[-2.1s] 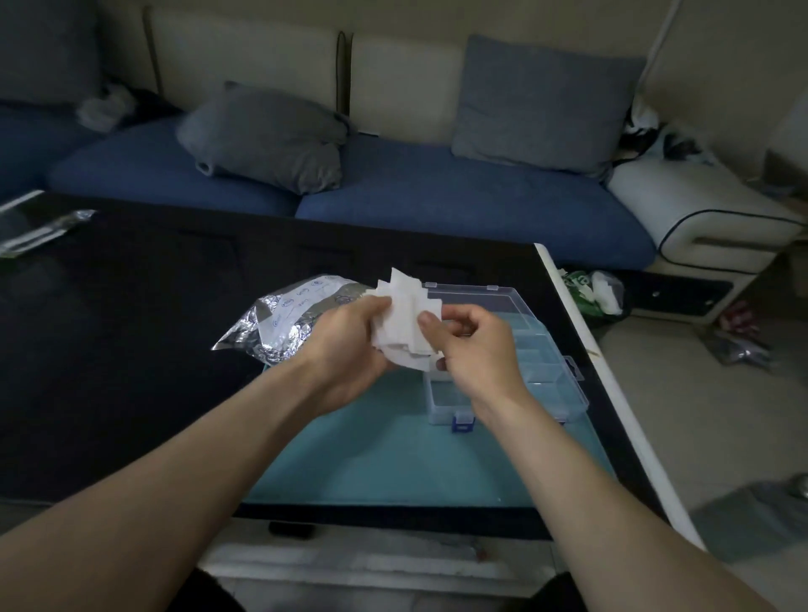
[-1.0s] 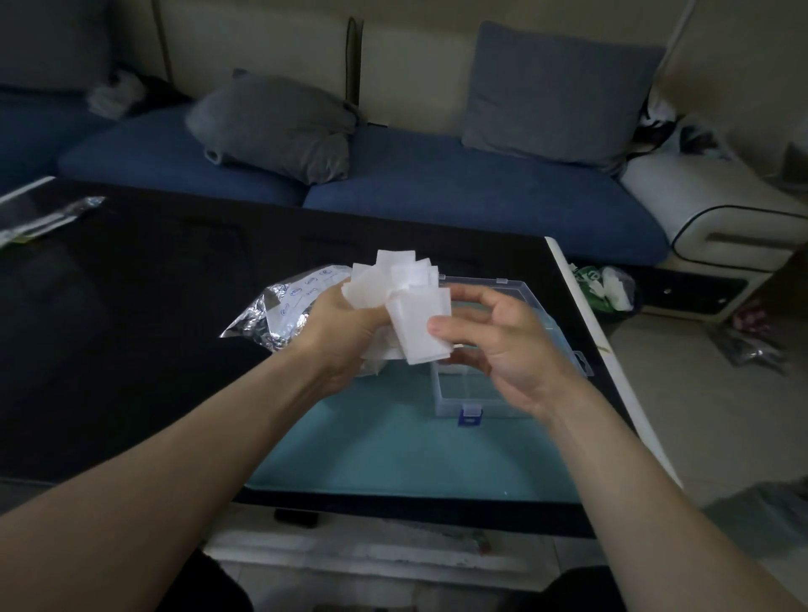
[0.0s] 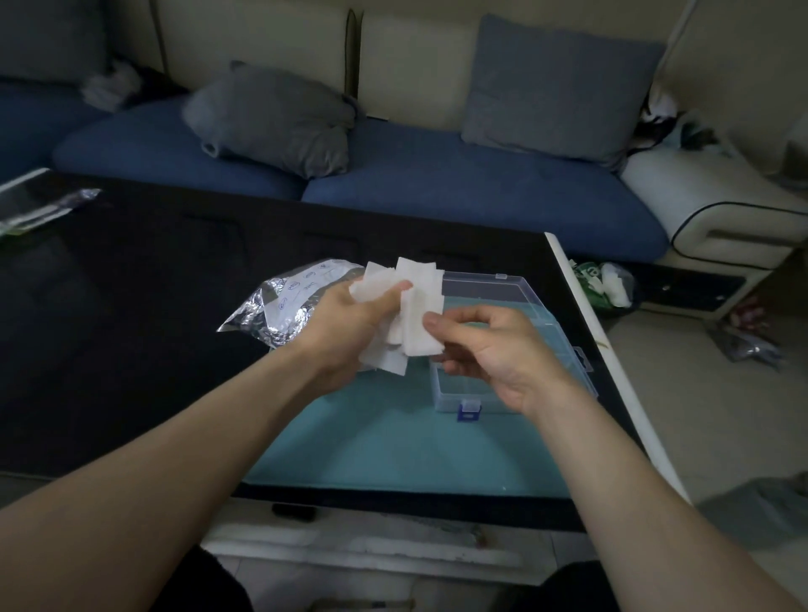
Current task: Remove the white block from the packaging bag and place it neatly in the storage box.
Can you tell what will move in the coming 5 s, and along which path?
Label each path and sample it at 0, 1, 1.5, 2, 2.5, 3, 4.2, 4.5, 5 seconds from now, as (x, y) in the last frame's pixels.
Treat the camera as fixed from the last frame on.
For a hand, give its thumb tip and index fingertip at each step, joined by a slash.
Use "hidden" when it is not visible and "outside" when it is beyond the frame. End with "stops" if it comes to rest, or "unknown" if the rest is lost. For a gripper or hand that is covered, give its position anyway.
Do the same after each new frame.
bunch of white pads: (386, 313) (392, 306) (394, 311) (390, 308) (406, 302) (396, 310) (413, 370) (435, 369) (449, 370)
small stack of white pads: (422, 309) (447, 306) (428, 310) (429, 315) (450, 299) (445, 306) (500, 325) (488, 318) (478, 337)
single white pad: hidden hidden hidden (402, 361) (419, 370) (405, 383) (425, 430) stops
left hand: (411, 283)/(412, 290) (398, 288)/(414, 285) (407, 298)/(422, 291) (406, 295)/(412, 290) (437, 311)/(440, 304) (432, 329)/(431, 321) (411, 371)/(411, 370) (432, 362)/(435, 367) (442, 362)/(444, 370)
right hand: (421, 317)/(434, 321) (449, 304)/(438, 303) (428, 307)/(436, 305) (420, 320)/(436, 311) (440, 304)/(451, 300) (443, 311)/(446, 299) (503, 330)/(506, 314) (501, 314)/(511, 299) (497, 333)/(497, 330)

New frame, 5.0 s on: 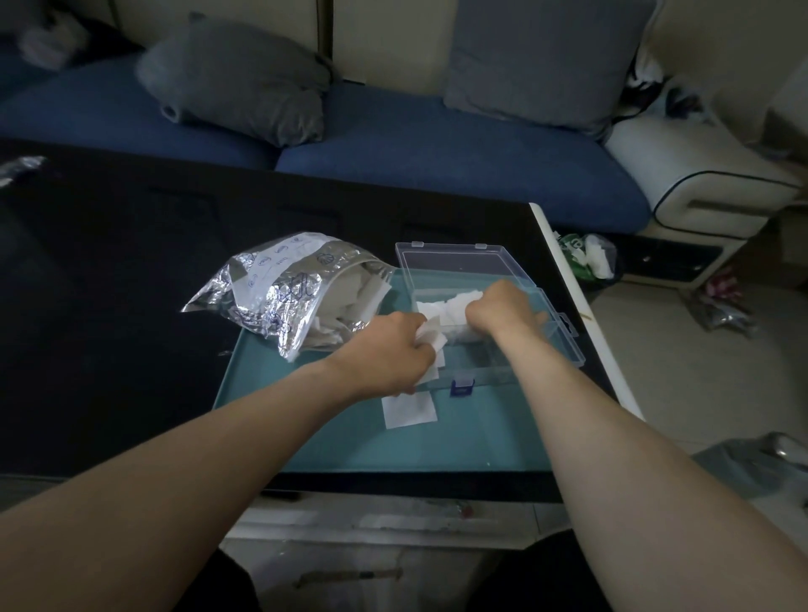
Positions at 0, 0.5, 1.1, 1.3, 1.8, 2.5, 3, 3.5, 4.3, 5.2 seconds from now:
bunch of white pads: (432, 347) (430, 345) (430, 337) (427, 340) (424, 347) (367, 362) (376, 300) (423, 353) (416, 298) (399, 293)
small stack of white pads: (462, 312) (451, 290) (435, 310) (432, 309) (433, 312) stops
single white pad: (409, 409) (409, 409) (409, 409) (409, 409) (409, 409) (395, 419) (434, 283) hidden hidden hidden
left hand: (425, 340)/(427, 347) (424, 339)/(420, 347) (424, 338)/(420, 340) (423, 337)/(421, 335) (418, 340)/(434, 314) (378, 338)/(374, 358) (376, 274)/(396, 287) (436, 362)/(454, 362) (409, 307)/(422, 299) (399, 290)/(408, 288)
right hand: (482, 308)/(482, 305) (465, 289)/(466, 298) (442, 311)/(452, 302) (434, 304)/(445, 300) (441, 320)/(405, 309) (406, 414)/(402, 395) (419, 298)/(419, 311) (422, 364)/(434, 320) (432, 304)/(446, 307) (466, 288)/(465, 285)

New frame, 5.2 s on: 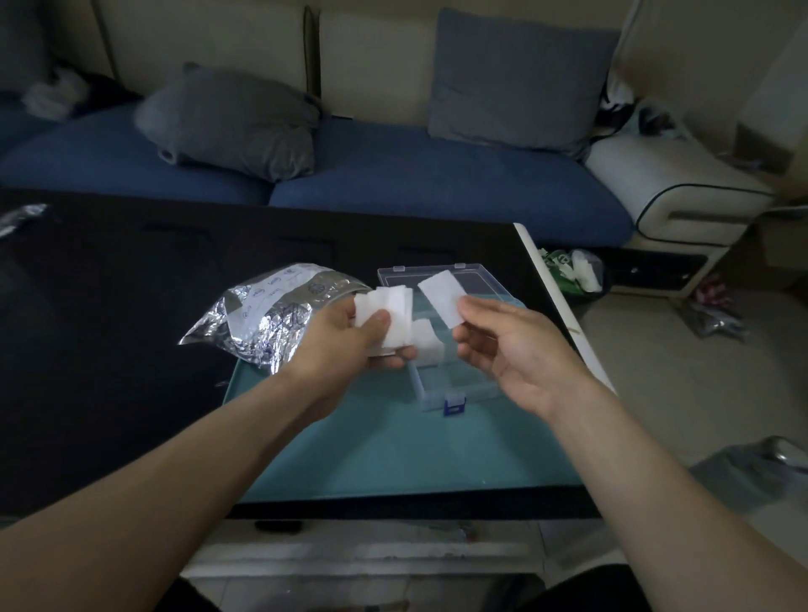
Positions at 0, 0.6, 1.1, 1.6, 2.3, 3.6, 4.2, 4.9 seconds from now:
bunch of white pads: (386, 318) (384, 353) (388, 362) (393, 352) (406, 366) (414, 340) stops
left hand: (386, 315)/(395, 313) (408, 338)/(412, 342) (433, 350)/(438, 347) (441, 359)/(446, 357) (427, 411)/(426, 398) (414, 367)/(407, 326) (405, 338)/(404, 322) (291, 280)/(299, 297)
right hand: (449, 310)/(448, 307) (386, 398)/(395, 278) (371, 415)/(383, 325) (372, 393)/(377, 324) (421, 384)/(395, 355) (422, 318)/(423, 315) (408, 354)/(408, 329) (339, 352)/(337, 310)

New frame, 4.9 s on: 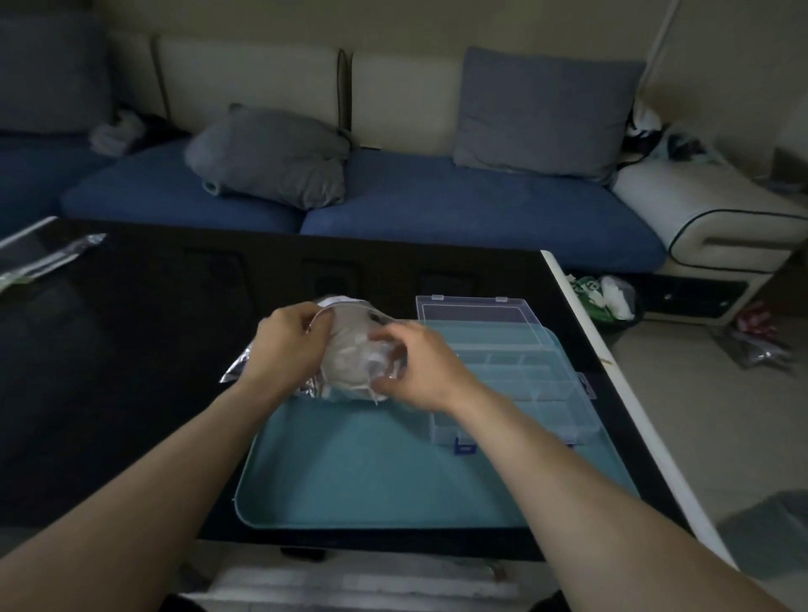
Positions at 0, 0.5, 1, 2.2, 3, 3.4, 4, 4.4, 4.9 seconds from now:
silver foil packaging bag: (328, 347) (324, 365) (315, 365) (316, 367) (297, 359) stops
loose bundle of white pads: hidden hidden (358, 363) (355, 376) (441, 339) (418, 341) (408, 357) (424, 352) (423, 344)
left hand: (328, 309)/(334, 325) (333, 312)/(339, 340) (334, 313)/(341, 338) (339, 319)/(342, 346) (390, 314)/(372, 288) (455, 310)/(462, 341) (411, 351)/(422, 350) (446, 360)/(428, 357) (437, 346)/(438, 342)
right hand: (371, 379)/(369, 337) (344, 381)/(335, 356) (363, 369)/(365, 366) (330, 389)/(331, 358) (458, 328)/(453, 326) (431, 326)/(426, 329) (426, 382)/(437, 354) (439, 384)/(449, 359) (454, 346)/(449, 333)

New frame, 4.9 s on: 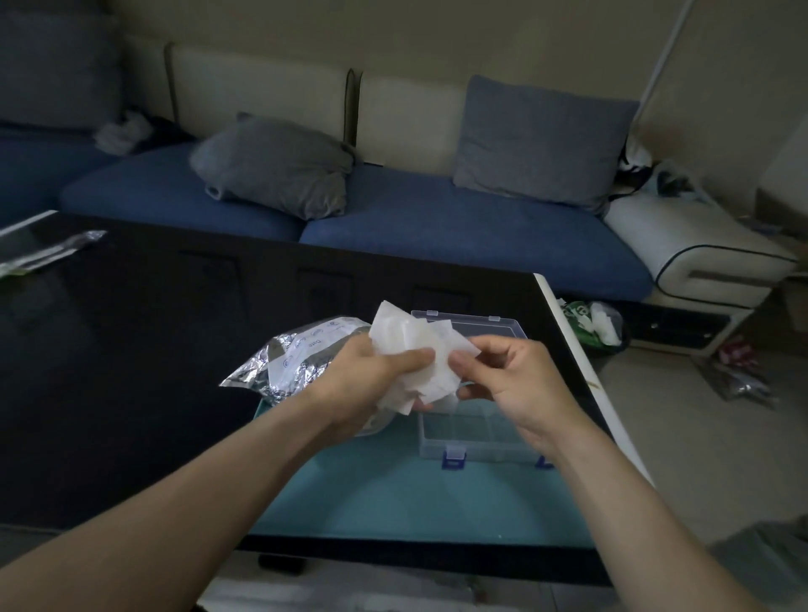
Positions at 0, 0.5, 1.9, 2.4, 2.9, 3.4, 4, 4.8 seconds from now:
loose bundle of white pads: (418, 356) (413, 351) (399, 346) (411, 352) (415, 347) (409, 341) (409, 337) (424, 352)
left hand: (432, 359)/(433, 355) (422, 359)/(409, 351) (422, 340)/(426, 340) (430, 347)/(428, 346) (433, 336)/(434, 341) (422, 336)/(423, 339) (423, 317)/(432, 324) (440, 337)/(454, 338)
right hand: (448, 359)/(443, 347) (442, 362)/(446, 348) (422, 362)/(435, 355) (453, 373)/(454, 370) (456, 341)/(451, 344) (452, 335)/(450, 337) (447, 333)/(440, 338) (460, 346)/(457, 332)

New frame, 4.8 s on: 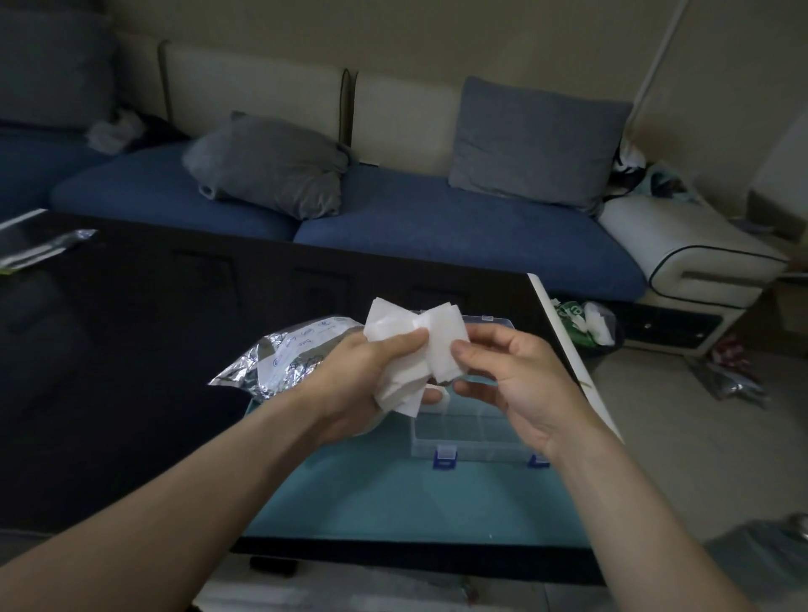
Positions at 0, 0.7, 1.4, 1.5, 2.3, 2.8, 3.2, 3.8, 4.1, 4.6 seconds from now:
loose bundle of white pads: (414, 351) (409, 332) (410, 351) (413, 349) (411, 367) (400, 345) (397, 338) (410, 342) (425, 350) (424, 346)
left hand: (429, 336)/(444, 337) (435, 352)/(434, 345) (435, 369)/(436, 370) (437, 376)/(446, 372) (409, 410)/(432, 402) (397, 349)/(406, 326) (391, 314)/(411, 309) (427, 376)/(424, 348) (431, 365)/(456, 353) (394, 333)/(413, 346)
right hand: (450, 345)/(447, 332) (442, 344)/(441, 336) (433, 369)/(430, 353) (436, 365)/(433, 352) (425, 376)/(440, 368) (441, 371)/(420, 353) (416, 361)/(419, 349) (423, 366)/(422, 343) (430, 360)/(438, 344) (452, 352)/(456, 331)

